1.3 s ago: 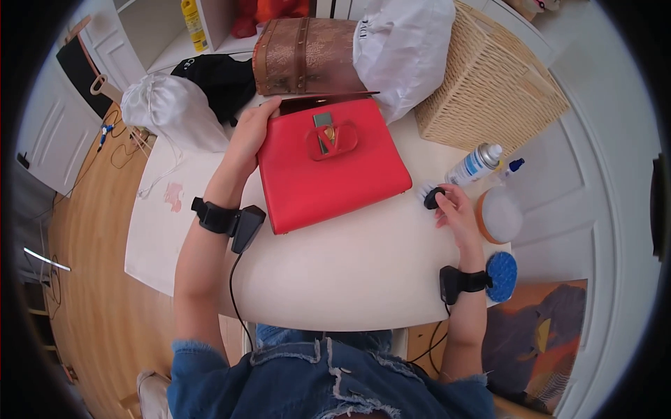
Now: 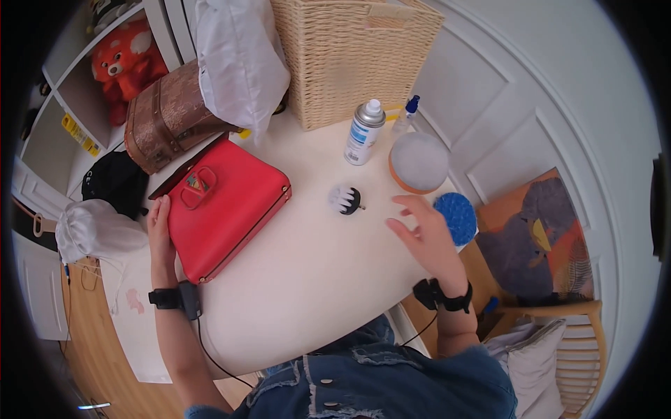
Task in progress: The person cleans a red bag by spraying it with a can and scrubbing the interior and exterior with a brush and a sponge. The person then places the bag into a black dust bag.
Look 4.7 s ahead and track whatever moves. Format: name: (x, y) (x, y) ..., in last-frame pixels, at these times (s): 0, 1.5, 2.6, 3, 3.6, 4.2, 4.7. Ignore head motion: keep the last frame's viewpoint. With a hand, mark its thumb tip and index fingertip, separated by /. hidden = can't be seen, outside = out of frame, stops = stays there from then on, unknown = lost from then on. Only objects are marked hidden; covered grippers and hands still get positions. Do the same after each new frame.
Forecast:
red leather handbag: (222, 204) (221, 239) (215, 243) (207, 247) (201, 257) (197, 265) (201, 263)
round orange and gray sponge: (418, 162) (311, 205) (284, 212) (292, 221) (306, 243) (326, 190) (261, 190)
left hand: (164, 196)/(172, 197) (174, 221)/(182, 226) (172, 221)/(182, 223) (167, 228)/(172, 230) (166, 254)/(168, 250) (169, 273)/(171, 274) (166, 267)/(169, 277)
right hand: (387, 227)/(395, 199) (342, 235)/(319, 217) (319, 223)/(288, 216) (334, 234)/(300, 228) (348, 269)/(314, 245) (335, 211)/(333, 158) (273, 199)/(272, 145)

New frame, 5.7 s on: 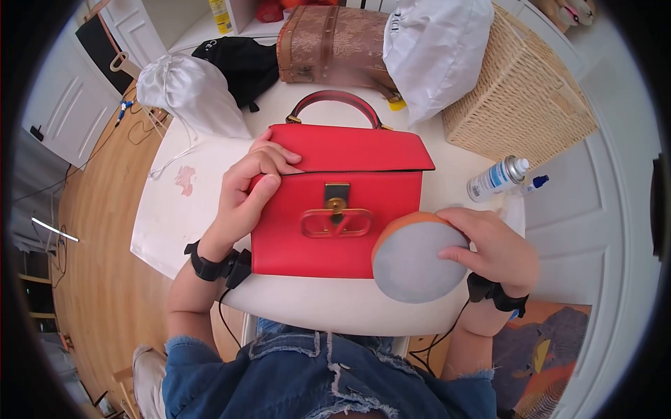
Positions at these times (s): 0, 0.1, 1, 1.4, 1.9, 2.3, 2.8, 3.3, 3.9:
red leather handbag: (338, 197) (337, 198) (336, 152) (330, 152) (331, 153) (332, 155) stops
round orange and gray sponge: (419, 258) (429, 240) (364, 231) (394, 199) (393, 203) (393, 209) (401, 205) (426, 164) (429, 173)
left hand: (277, 175)/(274, 188) (278, 176)/(275, 188) (276, 132)/(278, 144) (275, 137)/(284, 145) (273, 139)/(283, 143) (270, 145)/(284, 147) (265, 145)/(284, 148) (272, 171)/(283, 172) (284, 185)/(285, 180)
right hand: (449, 244)/(444, 209) (454, 238)/(452, 203) (394, 215)/(396, 195) (416, 196)/(422, 191) (417, 200)/(427, 197) (414, 207)/(423, 198) (428, 200)/(437, 188) (452, 164)/(461, 150) (454, 164)/(462, 146)

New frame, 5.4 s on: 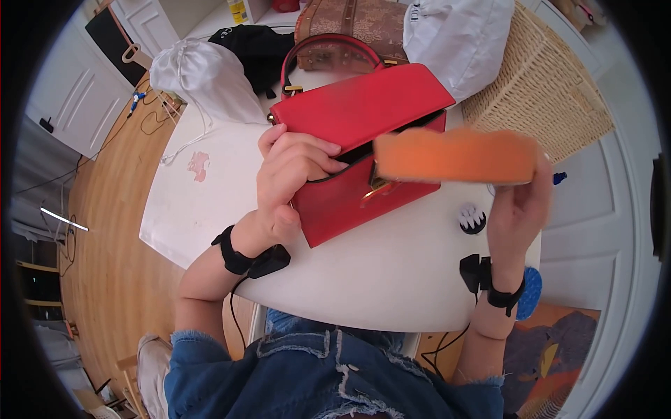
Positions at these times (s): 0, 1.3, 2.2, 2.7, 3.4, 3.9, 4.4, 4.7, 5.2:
red leather handbag: (359, 145) (348, 136) (352, 143) stops
round orange and gray sponge: (455, 157) (330, 234) (359, 251) (383, 229) (415, 192) (455, 126) (469, 128) (460, 120) (452, 125)
left hand: (288, 213)/(318, 184) (239, 169)/(316, 171) (248, 164)/(315, 164) (247, 148)/(313, 154) (249, 140)/(311, 147) (250, 144)/(312, 148) (258, 155)/(312, 156) (262, 159)/(314, 159) (278, 183)/(316, 174)
right hand: (502, 166)/(508, 142) (371, 230)/(370, 205) (388, 236)/(390, 235) (411, 215)/(420, 220) (443, 189)/(449, 193) (480, 141)/(479, 148) (492, 140)/(491, 141) (491, 134)/(486, 131) (489, 147)/(494, 129)

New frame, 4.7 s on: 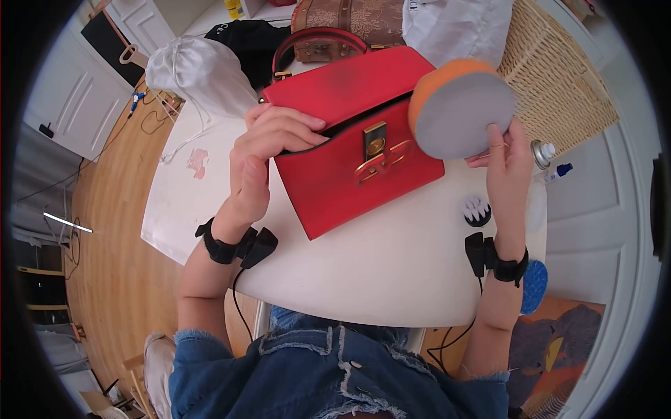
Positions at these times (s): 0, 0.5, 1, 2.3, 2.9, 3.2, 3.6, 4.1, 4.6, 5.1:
red leather handbag: (354, 133) (351, 135) (351, 128) (363, 141) (361, 142) (357, 136) (364, 144) (315, 130) (356, 136) (359, 134)
round orange and gray sponge: (462, 109) (453, 114) (439, 166) (319, 269) (339, 246) (401, 220) (339, 255) (411, 161) (353, 208) (342, 221)
left hand: (253, 154)/(310, 152) (269, 178)/(313, 168) (268, 175)/(317, 171) (283, 206)/(327, 189) (281, 218)/(329, 194) (261, 211)/(328, 188) (261, 246)/(333, 195) (239, 221)/(323, 185) (213, 197)/(324, 169) (223, 188)/(322, 170)
right hand: (495, 123)/(489, 120) (492, 136)/(498, 118) (484, 166)/(489, 138) (364, 249)/(349, 233) (403, 219)/(402, 190) (441, 201)/(448, 169) (401, 228)/(394, 201) (442, 223)/(465, 194) (411, 235)/(418, 217) (392, 233)/(402, 218)

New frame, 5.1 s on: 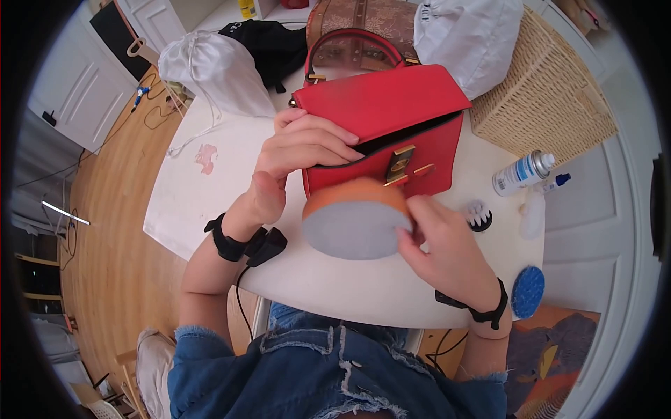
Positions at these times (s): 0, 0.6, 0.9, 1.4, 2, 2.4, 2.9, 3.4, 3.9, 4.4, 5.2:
red leather handbag: (382, 136) (378, 136) (376, 135) (382, 136) (381, 138) (387, 144) (386, 141) (386, 146) (379, 147) (394, 102) (358, 114)
round orange and gray sponge: (356, 219) (364, 229) (441, 182) (472, 140) (479, 145) (476, 157) (482, 164) (488, 171) stops
left hand: (255, 177)/(340, 169) (262, 145)/(333, 147) (268, 138)/(331, 139) (280, 148)/(334, 146) (296, 158)/(335, 149) (343, 207)/(337, 182) (352, 211)/(335, 160) (334, 161)/(354, 143) (307, 126)/(315, 94) (257, 55)/(267, 37) (427, 160)/(423, 131)
right hand: (403, 232)/(413, 218) (398, 218)/(403, 225) (472, 182)/(474, 184) (495, 154)/(494, 156) (502, 155)/(503, 162) (496, 162)/(503, 171) (455, 154)/(468, 128) (439, 157)/(462, 142) (439, 167)/(454, 148) (434, 184)/(438, 173) (386, 216)/(383, 199)

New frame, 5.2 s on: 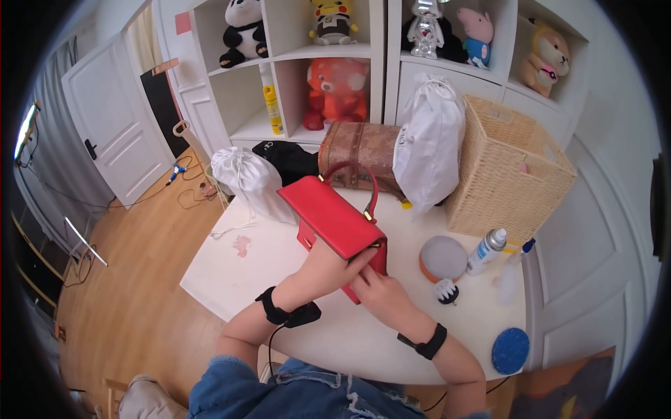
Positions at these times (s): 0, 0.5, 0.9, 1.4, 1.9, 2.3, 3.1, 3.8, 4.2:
white and blue spray can: (485, 252) (485, 252) (488, 249) (437, 296) (386, 313) (390, 312) (493, 267) stops
left hand: (371, 248)/(369, 232) (389, 254)/(383, 244) (390, 249)/(383, 242) stops
right hand: (360, 289)/(356, 276) (431, 272)/(443, 255) (479, 246)/(506, 229) (432, 290)/(461, 255) (371, 301)/(387, 271) (378, 297)/(397, 271) (488, 256)/(513, 244) (499, 265)/(525, 255) (440, 305)/(448, 283)

